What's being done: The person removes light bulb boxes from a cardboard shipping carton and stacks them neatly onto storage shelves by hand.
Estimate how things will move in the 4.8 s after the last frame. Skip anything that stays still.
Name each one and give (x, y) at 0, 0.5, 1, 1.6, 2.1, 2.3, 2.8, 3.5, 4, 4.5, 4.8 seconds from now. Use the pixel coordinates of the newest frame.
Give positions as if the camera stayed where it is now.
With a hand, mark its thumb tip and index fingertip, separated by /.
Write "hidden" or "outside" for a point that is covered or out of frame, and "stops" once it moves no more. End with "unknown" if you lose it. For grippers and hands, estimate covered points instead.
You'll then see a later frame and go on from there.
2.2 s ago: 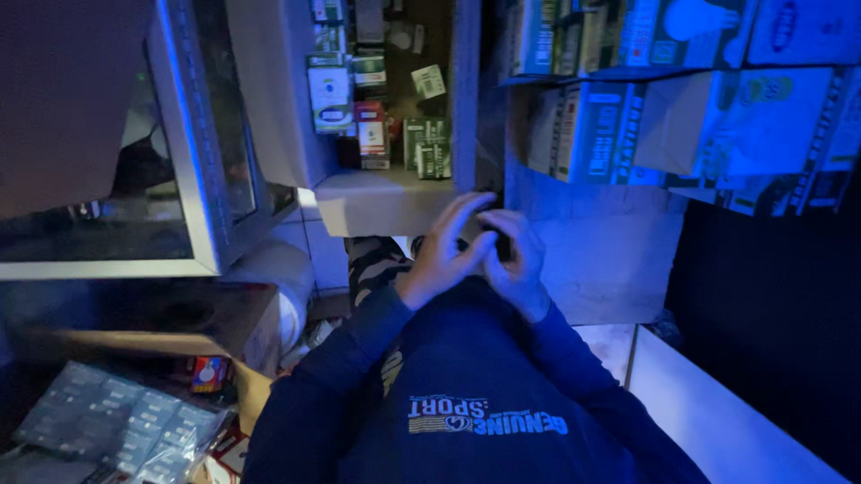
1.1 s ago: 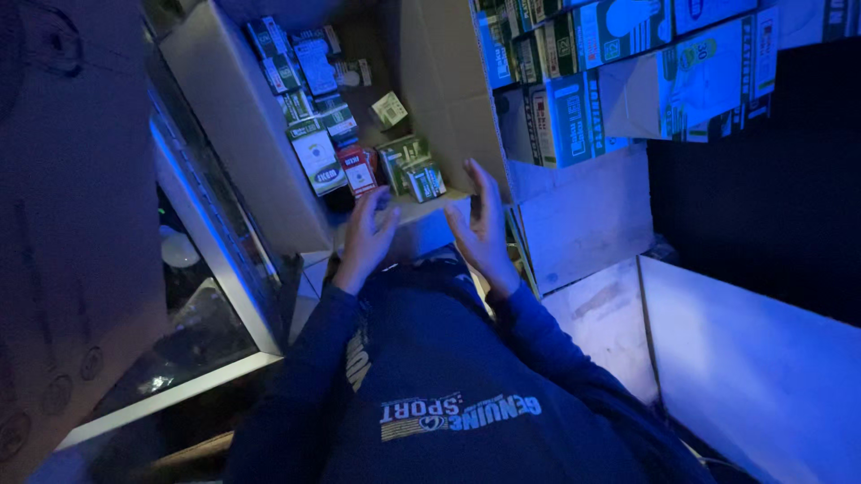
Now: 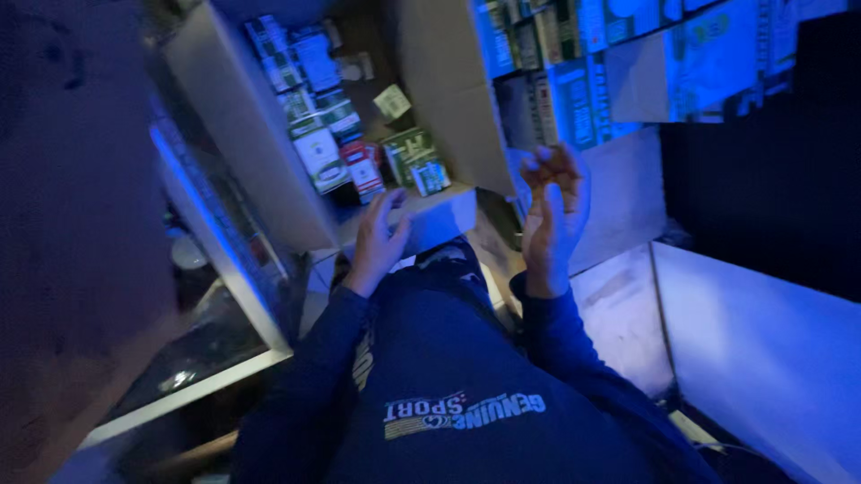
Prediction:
large green and white 30W bulb box: (700, 65) (725, 84) (728, 104) (713, 150) (657, 152) (673, 141) (712, 120) (698, 115) stops
left hand: (406, 216)/(402, 191) (667, 170)/(688, 80) (700, 159)/(725, 79) (657, 211)/(679, 104) (657, 213)/(677, 109) (663, 207)/(678, 108) (681, 191)/(700, 94) (650, 226)/(661, 181) (381, 256)/(367, 227) (376, 251)/(362, 223) (383, 231)/(362, 200)
right hand: (550, 187)/(568, 146) (691, 170)/(744, 147) (744, 157)/(718, 122) (634, 169)/(655, 139) (686, 162)/(672, 129) (710, 169)/(748, 149) (673, 174)/(751, 164) (646, 227)/(705, 194) (416, 236)/(414, 206) (396, 159)/(404, 132) (401, 185)/(408, 162)

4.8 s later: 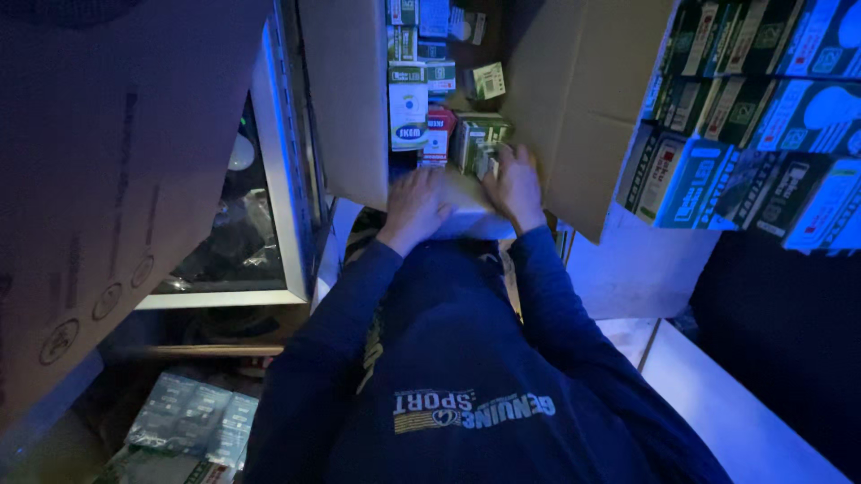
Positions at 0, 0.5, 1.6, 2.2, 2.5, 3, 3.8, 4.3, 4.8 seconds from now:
large green and white 30W bulb box: (476, 137) (476, 137) (478, 136) (472, 138) (473, 138) (507, 121) (573, 263) (654, 221) (686, 205)
small green and white bulb box: (490, 161) (477, 43) (481, 29) stops
left hand: (451, 210)/(439, 171) (454, 201)/(438, 176) (448, 190)/(436, 170) (447, 189)/(437, 176) (449, 192)/(438, 172) (452, 182)/(434, 147) (554, 363)/(555, 239) (663, 342)/(650, 258) (695, 329)/(663, 267)
right hand: (484, 168)/(499, 145) (503, 51)/(511, 46) (441, 136)/(460, 118) (460, 117)/(475, 112) (454, 140)/(477, 117) (511, 147)/(551, 113) (740, 316)/(698, 251) (823, 336)/(800, 255) (774, 348)/(819, 267)

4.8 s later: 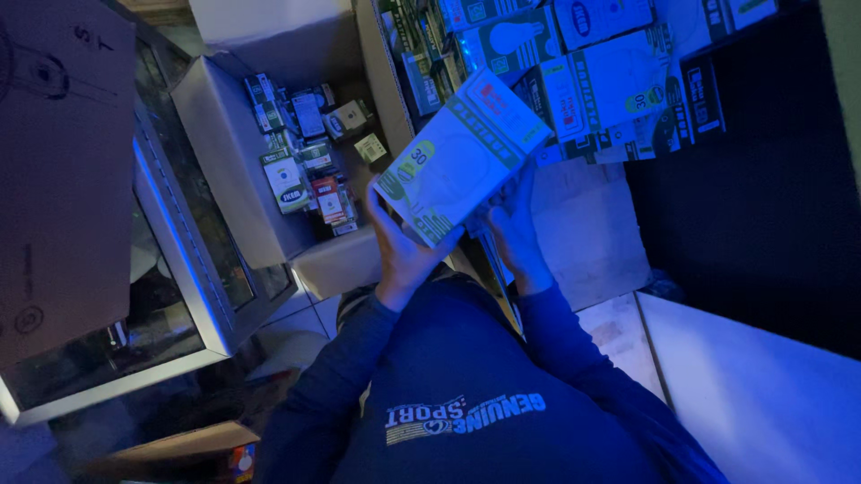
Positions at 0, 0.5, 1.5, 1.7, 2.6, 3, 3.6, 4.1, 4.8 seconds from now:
large green and white 30W bulb box: (460, 157) (452, 157) (449, 142) (450, 144) (538, 87) (548, 84) (578, 143) (566, 192) (534, 227)
left hand: (458, 229)/(376, 179) (454, 233)/(366, 185) (451, 220)/(362, 175) (451, 226)/(363, 175) (509, 171)/(419, 94) (514, 165)/(431, 87) (488, 210)/(468, 135) (494, 219)/(465, 176) (426, 292)/(415, 264)
right hand: (492, 210)/(529, 150) (487, 208)/(509, 151) (524, 153)/(548, 105) (507, 175)/(550, 118) (518, 179)/(576, 123) (512, 172)/(555, 124) (515, 218)/(545, 181) (531, 251)/(548, 224) (518, 280)/(557, 250)

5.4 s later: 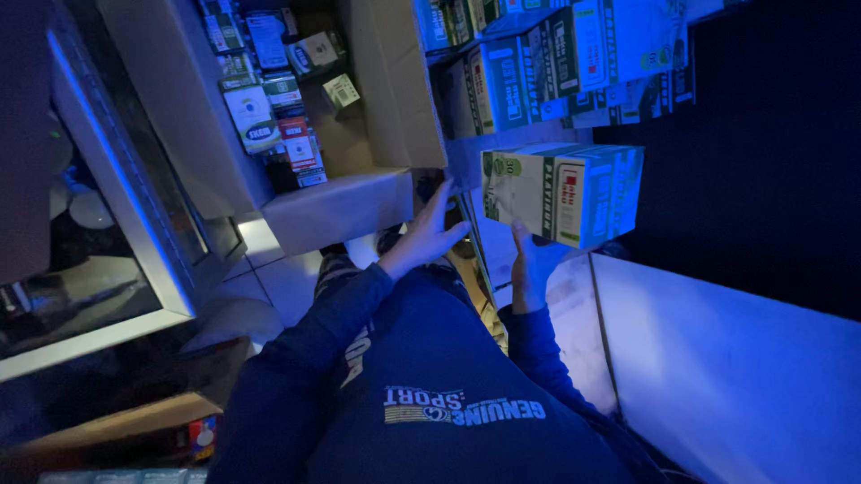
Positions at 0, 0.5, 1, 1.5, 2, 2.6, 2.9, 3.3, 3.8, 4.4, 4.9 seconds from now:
large green and white 30W bulb box: (561, 192) (562, 168) (540, 80) (534, 120) (594, 140) (649, 119) (653, 119) (685, 117) (752, 71) outside (759, 11)
left hand: (468, 226)/(448, 178) (472, 145)/(450, 110) (457, 108)/(444, 83) (423, 117)/(419, 91) (506, 137)/(493, 98) (582, 135)/(560, 79) (587, 136)/(567, 80) (601, 132)/(587, 80) (620, 112)/(608, 60) (713, 39)/(717, 7) (731, 65)/(708, 20)
right hand: (517, 226)/(570, 207) (517, 202)/(552, 179) (506, 135)/(557, 100) (534, 169)/(554, 142) (566, 186)/(596, 168) (595, 179)/(636, 159) (597, 174)/(635, 158) (623, 151)/(676, 135) (686, 105)/(776, 99) (707, 64)/(773, 56) (697, 60)/(745, 49)

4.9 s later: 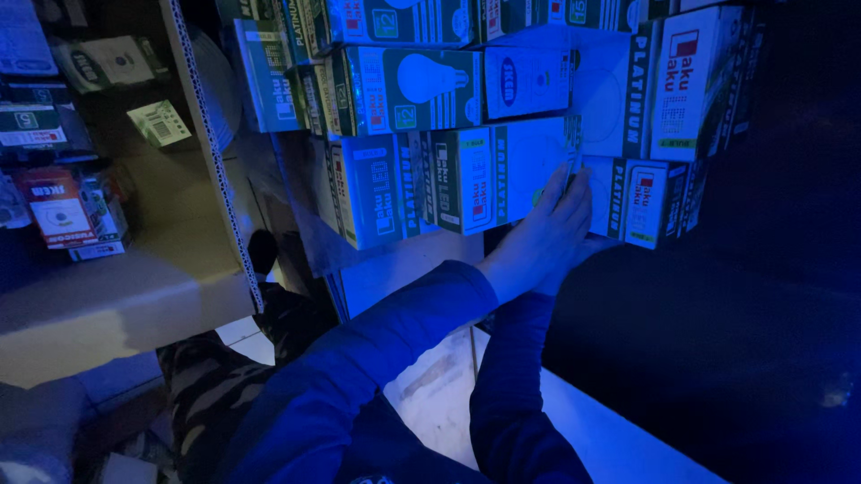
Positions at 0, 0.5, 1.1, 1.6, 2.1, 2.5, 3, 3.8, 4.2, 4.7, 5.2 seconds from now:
large green and white 30W bulb box: (636, 199) (586, 208) stops
small green and white bulb box: outside outside outside outside outside outside (98, 149) outside outside outside outside
left hand: (606, 246)/(589, 189) (541, 319)/(560, 296) (208, 384)/(208, 347) (117, 315)/(92, 282) (102, 306)/(83, 276) (106, 298)/(85, 273) (93, 286)/(54, 240) outside outside outside outside
right hand: (576, 225)/(620, 225) (559, 243)/(589, 234) (170, 403)/(180, 362) (120, 291)/(134, 262) outside outside (116, 178)/(141, 133) outside outside/(42, 95) (52, 209)/(61, 149) (5, 172)/outside

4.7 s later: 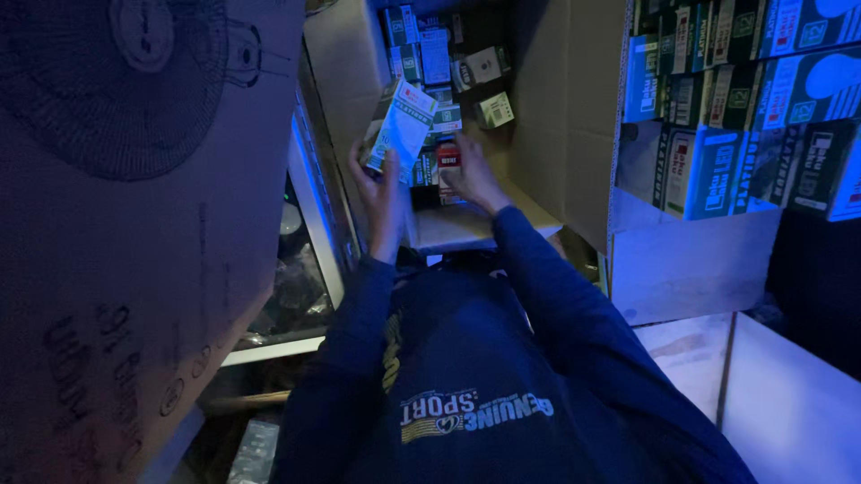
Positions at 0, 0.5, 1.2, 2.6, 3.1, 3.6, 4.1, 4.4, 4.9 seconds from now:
small green and white bulb box: (480, 67) (480, 67) (480, 67) (480, 67) (482, 50) (493, 64) (515, 165) (520, 174) (513, 183)
small green and white bulb box: (400, 130) (397, 133) (415, 128) (391, 138) (408, 113) (407, 115) (424, 121) (425, 129) (413, 131)
small green and white bulb box: (447, 118) (445, 111) (468, 170) (424, 181) (436, 171) (436, 169) (438, 162) (433, 165) (424, 160)
left hand: (391, 156)/(362, 142) (383, 156)/(363, 143) (398, 153)/(382, 140) (364, 155)/(362, 148) (381, 130)/(374, 120) (383, 134)/(373, 124) (395, 136)/(388, 121) (396, 140)/(393, 129) (380, 143)/(387, 131)
right hand: (446, 175)/(458, 133) (429, 149)/(420, 115) (500, 162)/(510, 126) (460, 93)/(483, 74) (467, 66)/(467, 56) (500, 64)/(511, 54) (545, 165)/(529, 155) (541, 190)/(537, 167) (555, 198)/(526, 186)

